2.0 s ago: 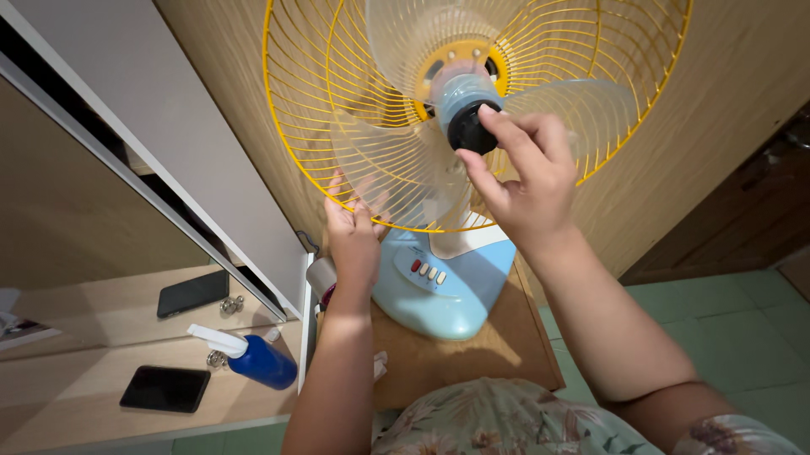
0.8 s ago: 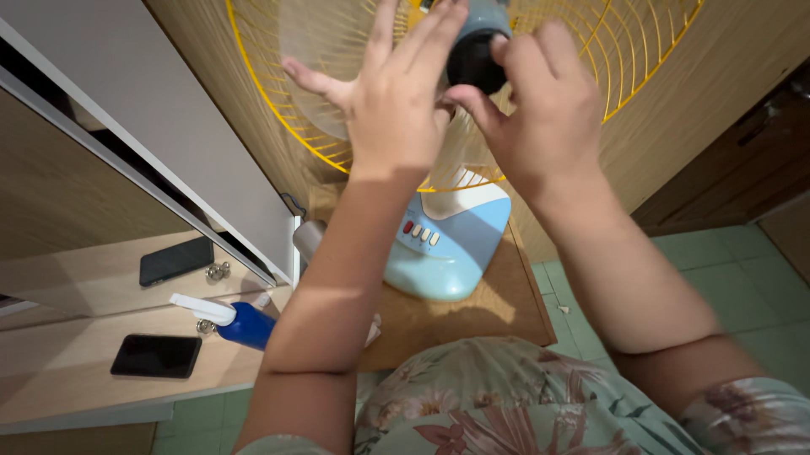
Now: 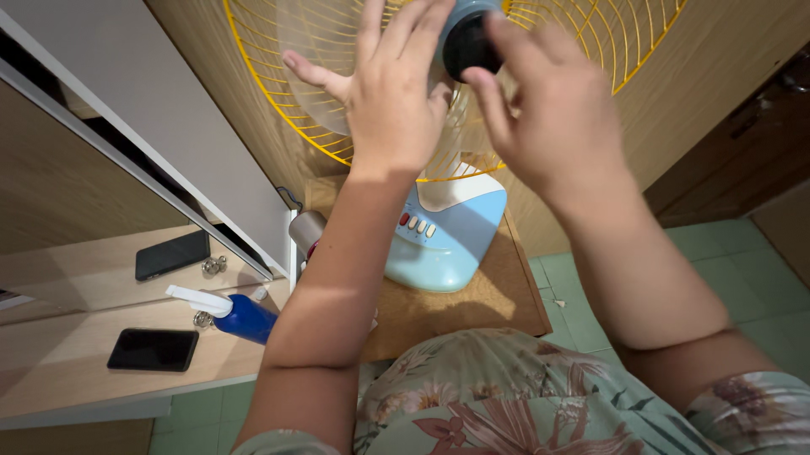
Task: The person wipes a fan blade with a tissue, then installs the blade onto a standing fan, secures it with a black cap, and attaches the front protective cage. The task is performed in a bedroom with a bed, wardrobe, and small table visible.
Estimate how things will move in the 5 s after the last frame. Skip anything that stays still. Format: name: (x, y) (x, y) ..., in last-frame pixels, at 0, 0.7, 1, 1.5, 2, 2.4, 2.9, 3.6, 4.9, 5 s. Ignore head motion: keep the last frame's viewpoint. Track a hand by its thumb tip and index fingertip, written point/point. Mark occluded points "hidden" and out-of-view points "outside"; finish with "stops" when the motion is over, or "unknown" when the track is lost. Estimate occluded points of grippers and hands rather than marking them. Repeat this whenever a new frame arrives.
black fan blade cap: (473, 47) (468, 84) (469, 96) (484, 94) (488, 80) (476, 75) (460, 70) (458, 80) stops
translucent three-wing fan blade: (470, 21) (479, 29) (480, 30) (477, 43) (480, 43) (475, 34) (450, 34) (451, 41) stops
left hand: (442, 85)/(448, 4) (422, 83)/outside (414, 75)/outside (463, 125)/(461, 71) (479, 101)/(451, 67) (475, 93)/(455, 42) (432, 117)/(419, 69) (429, 98)/(430, 57) (443, 118)/(433, 82) (441, 122)/(432, 90)
right hand: (478, 82)/(492, 50) (473, 145)/(477, 111) (464, 130)/(473, 113) (494, 116)/(510, 84) (507, 88)/(530, 63) (494, 76)/(514, 49) (453, 101)/(446, 45) (449, 106)/(448, 67) (455, 110)/(459, 74) (463, 113)/(468, 77)

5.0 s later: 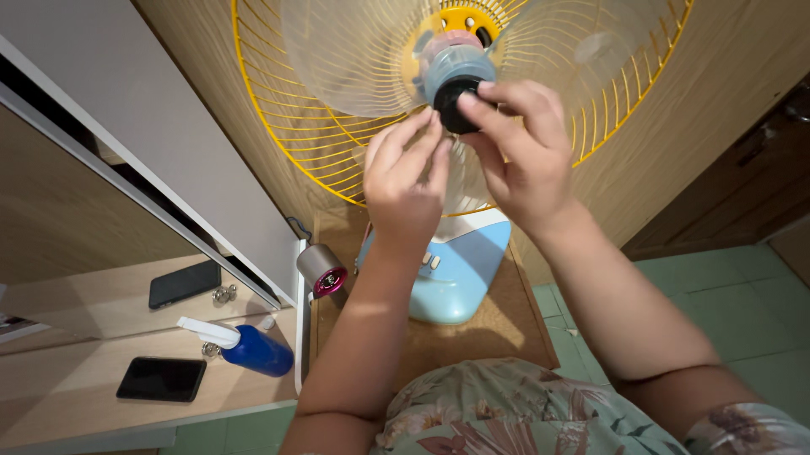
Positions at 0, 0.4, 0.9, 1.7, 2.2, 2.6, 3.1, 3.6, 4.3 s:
black fan blade cap: (464, 104) (462, 106) (473, 91) (463, 99) (465, 99) (481, 89) (487, 93) (480, 86) (477, 75)
translucent three-wing fan blade: (457, 75) (454, 76) (468, 63) (466, 73) (470, 71) (481, 62) (487, 67) (475, 61) (479, 52)
left hand: (447, 144)/(440, 114) (455, 138)/(441, 108) (452, 138)/(413, 92) (449, 112)/(433, 87) (429, 98)/(439, 89) (408, 99)/(436, 82) (420, 111)/(449, 87) (408, 115)/(443, 85) (411, 112)/(447, 83)
right hand: (468, 136)/(474, 103) (482, 121)/(466, 95) (473, 122)/(462, 92) (461, 131)/(486, 88) (481, 128)/(481, 79) (464, 148)/(484, 123) (462, 141)/(476, 81) (480, 121)/(508, 65) (472, 115)/(502, 73)

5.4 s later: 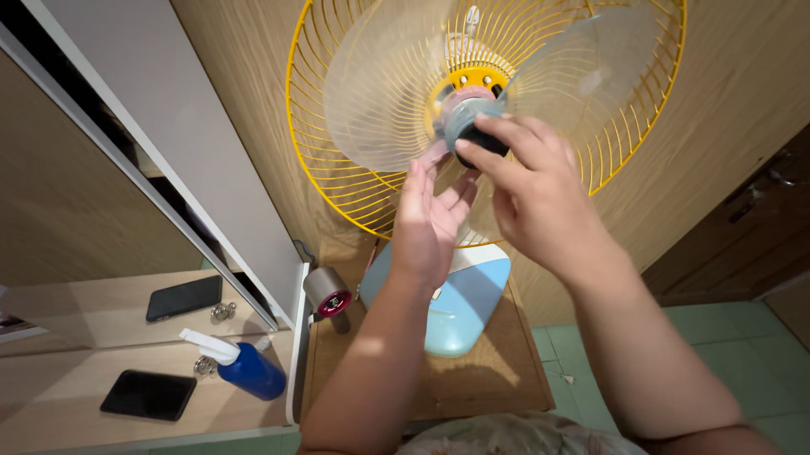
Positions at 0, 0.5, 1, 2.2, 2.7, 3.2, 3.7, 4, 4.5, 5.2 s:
black fan blade cap: (482, 142) (469, 139) (464, 158) (449, 159) (456, 160) (460, 157) (463, 162) (472, 164) (480, 159) (458, 165)
translucent three-wing fan blade: (473, 120) (456, 113) (448, 129) (431, 132) (441, 132) (442, 127) (449, 135) (458, 137) (471, 139) (447, 141)
left hand: (414, 165)/(446, 142) (395, 165)/(417, 126) (387, 173)/(400, 139) (398, 148)/(408, 122) (405, 147)/(415, 118) (402, 146)/(413, 118) (429, 168)/(415, 123) (426, 191)/(430, 121) (419, 193)/(445, 119) (426, 161)/(417, 133)
right hand: (492, 186)/(482, 144) (469, 175)/(495, 122) (450, 196)/(471, 146) (462, 198)/(442, 181) (459, 190)/(446, 165) (473, 184)/(461, 158) (457, 214)/(486, 165) (450, 187)/(468, 151) (457, 226)/(406, 188) (446, 193)/(484, 155)

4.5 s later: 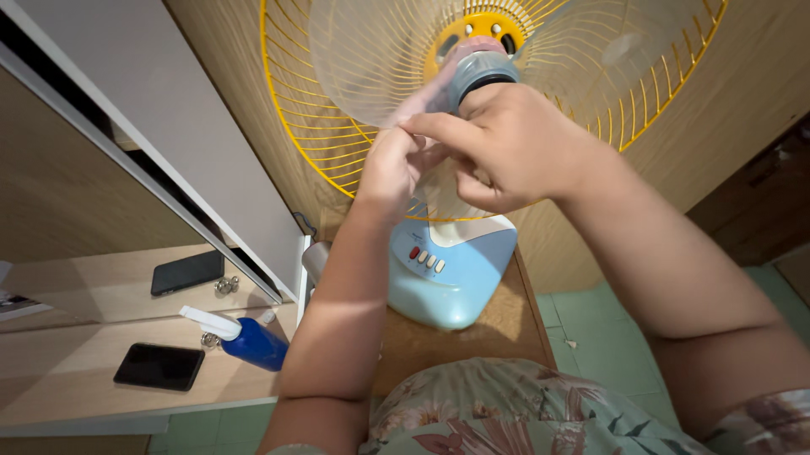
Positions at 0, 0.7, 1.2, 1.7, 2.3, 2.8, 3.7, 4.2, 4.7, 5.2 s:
black fan blade cap: (489, 99) (472, 109) (476, 106) (471, 102) (472, 98) (482, 96) (486, 88) (503, 98) (494, 103) (524, 91)
translucent three-wing fan blade: (483, 78) (467, 84) (470, 80) (464, 79) (466, 74) (477, 72) (483, 61) (501, 72) (495, 77) (520, 66)
left hand: (424, 134)/(460, 58) (440, 105)/(438, 77) (413, 110)/(430, 86) (424, 77)/(441, 62) (406, 41)/(384, 52) (411, 143)/(418, 118) (371, 43)/(351, 16) (379, 104)/(311, 50) (377, 94)/(309, 17) (485, 134)/(477, 91)
right hand: (464, 171)/(408, 127) (460, 139)/(498, 97) (455, 134)/(501, 90) (476, 149)/(448, 109) (495, 149)/(470, 104) (453, 124)/(503, 82) (490, 138)/(506, 73) (481, 125)/(516, 75) (530, 135)/(511, 111) (536, 125)/(574, 133)

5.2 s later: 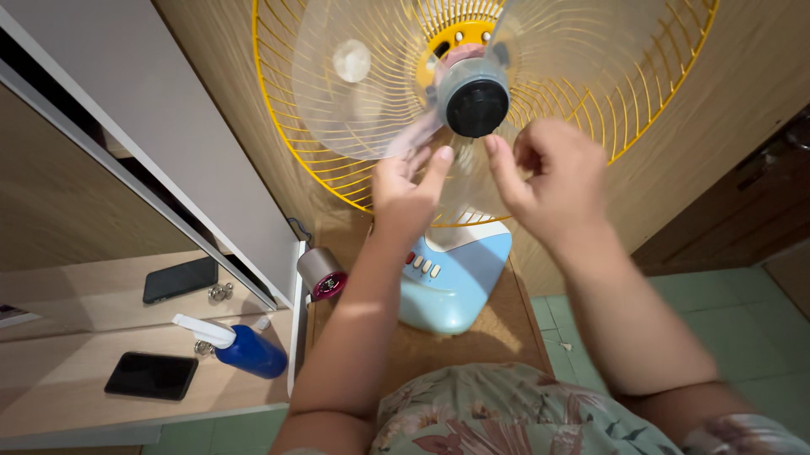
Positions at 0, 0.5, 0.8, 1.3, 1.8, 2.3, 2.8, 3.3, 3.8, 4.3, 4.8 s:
black fan blade cap: (477, 107) (517, 111) (474, 114) (459, 115) (468, 112) (479, 109) (461, 119) (434, 119) (420, 107) stops
translucent three-wing fan blade: (472, 83) (507, 87) (466, 92) (458, 99) (461, 88) (480, 86) (462, 94) (436, 91) (425, 83) (420, 76) (420, 76)
left hand: (443, 149)/(432, 107) (473, 174)/(470, 106) (441, 177)/(430, 112) (423, 188)/(424, 112) (426, 183)/(428, 104) (447, 163)/(436, 106) (433, 185)/(424, 112) (410, 179)/(400, 114) (384, 206)/(377, 150) (443, 302)/(460, 284) (422, 262)/(426, 239)
right hand: (489, 141)/(525, 149) (479, 113)/(541, 108) (441, 112)/(490, 104) (443, 133)/(471, 119) (468, 105)/(474, 108) (465, 153)/(510, 124) (448, 147)/(472, 101) (431, 152)/(443, 111) (486, 149)/(514, 130) (482, 261)/(492, 246) (499, 315)/(496, 290)

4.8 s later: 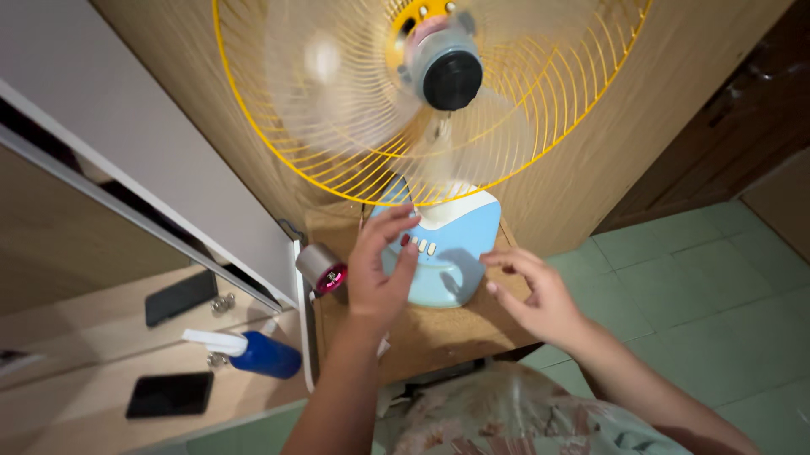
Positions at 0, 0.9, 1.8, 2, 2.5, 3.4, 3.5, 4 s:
yellow front fan cage with blue rim: hidden hidden hidden hidden outside outside (768, 261) outside
left hand: (412, 244)/(413, 220) outside outside outside outside (719, 381)/(647, 309) outside/(585, 394) outside
right hand: (491, 285)/(485, 261) outside outside outside outside outside outside (615, 416)/(549, 363)

